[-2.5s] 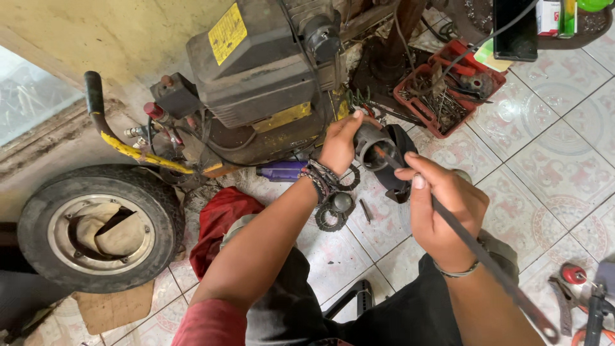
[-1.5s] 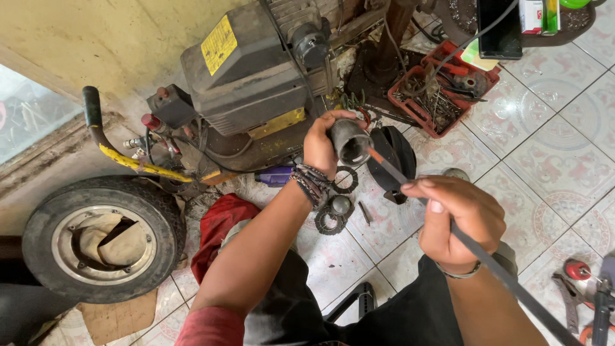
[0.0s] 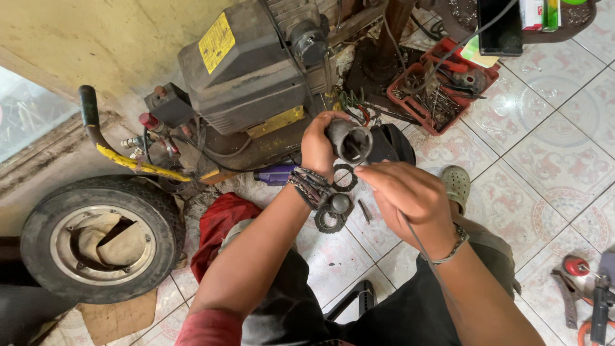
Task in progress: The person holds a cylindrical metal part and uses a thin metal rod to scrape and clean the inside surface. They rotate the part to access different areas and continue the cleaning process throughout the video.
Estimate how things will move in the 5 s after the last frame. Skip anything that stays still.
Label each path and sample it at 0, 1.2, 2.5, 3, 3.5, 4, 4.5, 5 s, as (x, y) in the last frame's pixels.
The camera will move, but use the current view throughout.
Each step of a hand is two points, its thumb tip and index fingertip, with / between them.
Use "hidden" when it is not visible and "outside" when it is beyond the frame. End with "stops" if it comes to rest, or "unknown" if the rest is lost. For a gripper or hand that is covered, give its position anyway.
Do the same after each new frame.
grey cylindrical metal part: (350, 140) (343, 141) (344, 145) (348, 148) (350, 152) (346, 148) (345, 150) (341, 151)
long thin metal blade: (411, 231) (397, 227) (434, 224) (424, 224) (434, 224) (428, 227) (427, 225) (437, 218)
left hand: (327, 117)/(345, 116) (326, 120)/(345, 116) (328, 120)/(349, 120) (335, 125)/(355, 127) (336, 125)/(353, 127) (333, 120)/(353, 122) (331, 123)/(353, 125) (333, 117)/(363, 132)
right hand: (376, 176)/(356, 173) (366, 187)/(342, 181) (387, 176)/(370, 164) (382, 175)/(365, 164) (389, 173)/(371, 162) (382, 180)/(365, 167) (387, 177)/(368, 165) (384, 172)/(366, 164)

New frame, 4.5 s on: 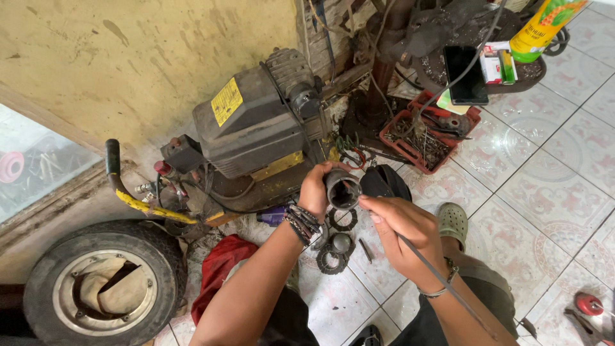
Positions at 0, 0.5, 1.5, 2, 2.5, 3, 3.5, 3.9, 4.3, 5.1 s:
grey cylindrical metal part: (342, 188) (339, 189) (353, 193) (351, 203) (350, 211) (346, 220) (339, 211) (342, 210) (343, 207) (336, 182)
long thin metal blade: (415, 253) (424, 246) (452, 257) (452, 255) (434, 250) (452, 260) (437, 248) (429, 255) stops
left hand: (329, 164)/(349, 166) (330, 159)/(358, 171) (347, 169)/(365, 191) (353, 179)/(363, 203) (356, 189)/(360, 212) (353, 196)/(353, 212) (345, 191)/(345, 206) (353, 188)/(360, 197) (352, 185)/(360, 193) (325, 163)/(341, 157)
right hand: (378, 211)/(360, 200) (375, 206)/(359, 199) (406, 206)/(388, 194) (398, 210)/(377, 202) (386, 210)/(366, 205) (394, 217)/(372, 211) (381, 217)/(362, 205) (369, 221)/(351, 210) (380, 213)/(359, 203) (386, 204)/(370, 198)

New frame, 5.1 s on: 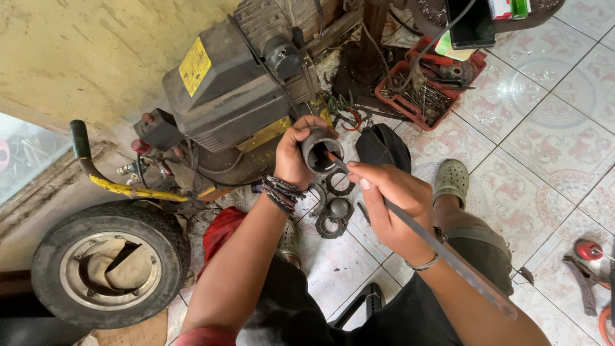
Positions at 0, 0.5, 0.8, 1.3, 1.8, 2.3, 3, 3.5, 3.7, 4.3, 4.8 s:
grey cylindrical metal part: (321, 151) (312, 149) (310, 150) (311, 151) (313, 153) (321, 155) (317, 157) (323, 156) (327, 157) (340, 163) (326, 150)
long thin metal blade: (417, 229) (406, 234) (388, 229) (401, 231) (380, 246) (420, 224) (411, 235) (422, 237) (447, 238) (456, 238) (458, 245)
left hand: (306, 131)/(325, 123) (293, 125)/(317, 122) (290, 120)/(316, 122) (288, 119)/(318, 123) (288, 121)/(321, 126) (294, 121)/(327, 128) (294, 115)/(337, 132) (299, 118)/(342, 138) (305, 118)/(347, 139) (316, 123)/(353, 137) (297, 116)/(339, 137)
right hand: (367, 175)/(349, 170) (354, 186)/(337, 180) (350, 188)/(330, 186) (353, 188)/(336, 182) (339, 198)/(323, 194) (361, 179)/(346, 175) (358, 189)/(340, 184) (381, 184)/(363, 177) (388, 176)/(371, 172) (388, 174)/(370, 173) (395, 178)/(379, 171)

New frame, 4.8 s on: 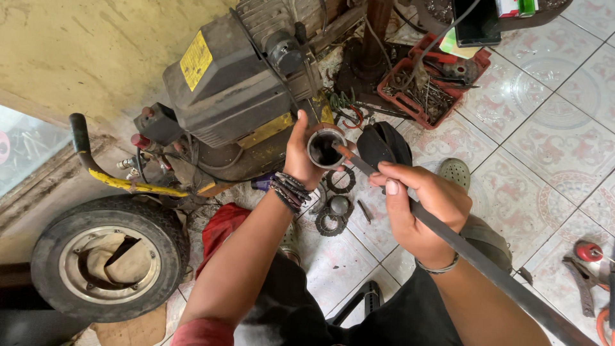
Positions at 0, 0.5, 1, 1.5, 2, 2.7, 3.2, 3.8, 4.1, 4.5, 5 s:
grey cylindrical metal part: (327, 147) (343, 153) (331, 156) (331, 151) (326, 153) (329, 156) (313, 146) (322, 149) (328, 151) (332, 151) (338, 153)
long thin metal blade: (459, 245) (464, 224) (438, 240) (412, 235) (431, 236) (446, 241) (439, 243) (426, 241) (429, 238) (438, 239) (441, 218)
left hand: (298, 112)/(341, 134) (317, 115)/(351, 141) (308, 112)/(348, 134) (306, 112)/(346, 130) (301, 112)/(344, 130) (304, 116)/(345, 129) (288, 110)/(323, 120) (297, 111)/(330, 123) (305, 109)/(335, 129) (303, 108)/(336, 132) (315, 111)/(343, 132)
right hand: (397, 176)/(381, 168) (396, 157)/(379, 145) (374, 179)/(351, 168) (368, 174)/(348, 162) (372, 174)/(350, 163) (369, 177)/(355, 159) (379, 194)/(364, 173) (360, 190)/(343, 169) (358, 201)/(342, 183) (374, 192)/(354, 177) (375, 180)/(355, 166)

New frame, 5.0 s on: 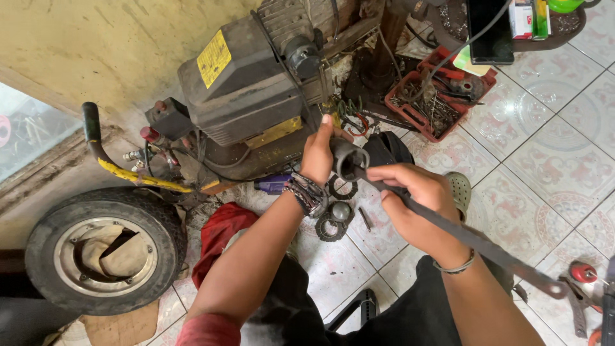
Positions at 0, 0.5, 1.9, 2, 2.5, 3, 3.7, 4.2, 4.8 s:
grey cylindrical metal part: (349, 159) (343, 153) (349, 153) (351, 154) (350, 158) (356, 158) (343, 156) (340, 157) (336, 151)
long thin metal blade: (454, 229) (475, 231) (446, 247) (443, 246) (426, 249) (458, 250) (411, 237) (410, 255) (450, 245)
left hand: (330, 116)/(355, 139) (323, 118)/(348, 127) (330, 132)/(342, 132) (332, 132)/(347, 133) (335, 133)/(347, 131) (337, 134)/(351, 131) (329, 131)/(344, 133) (328, 129)/(343, 130) (322, 125)/(342, 126)
right hand: (389, 188)/(370, 172) (404, 179)/(382, 170) (400, 180)/(375, 174) (402, 183)/(377, 179) (382, 187)/(357, 187) (397, 177)/(374, 175) (383, 193)/(355, 194) (372, 193)/(346, 190) (399, 190)/(381, 188)

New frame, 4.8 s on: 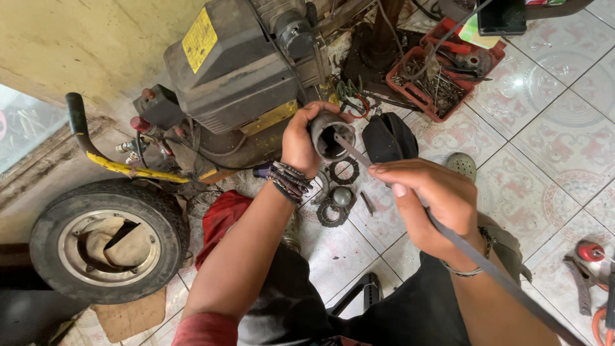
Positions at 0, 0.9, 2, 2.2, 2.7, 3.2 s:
grey cylindrical metal part: (332, 136) (335, 138) (343, 143) (338, 139) (351, 142) (352, 146)
long thin metal blade: (454, 237) (459, 245) (394, 250) (433, 239) (475, 233) (466, 241)
left hand: (317, 109)/(338, 110) (316, 113)/(336, 111) (322, 118)/(341, 115) (319, 115)/(340, 113) (333, 120)/(352, 120) (338, 124)/(357, 124)
right hand: (398, 180)/(378, 177) (394, 178)/(369, 176) (364, 194)/(335, 193) (396, 181)/(364, 181) (398, 164)/(381, 160) (403, 172)/(380, 168)

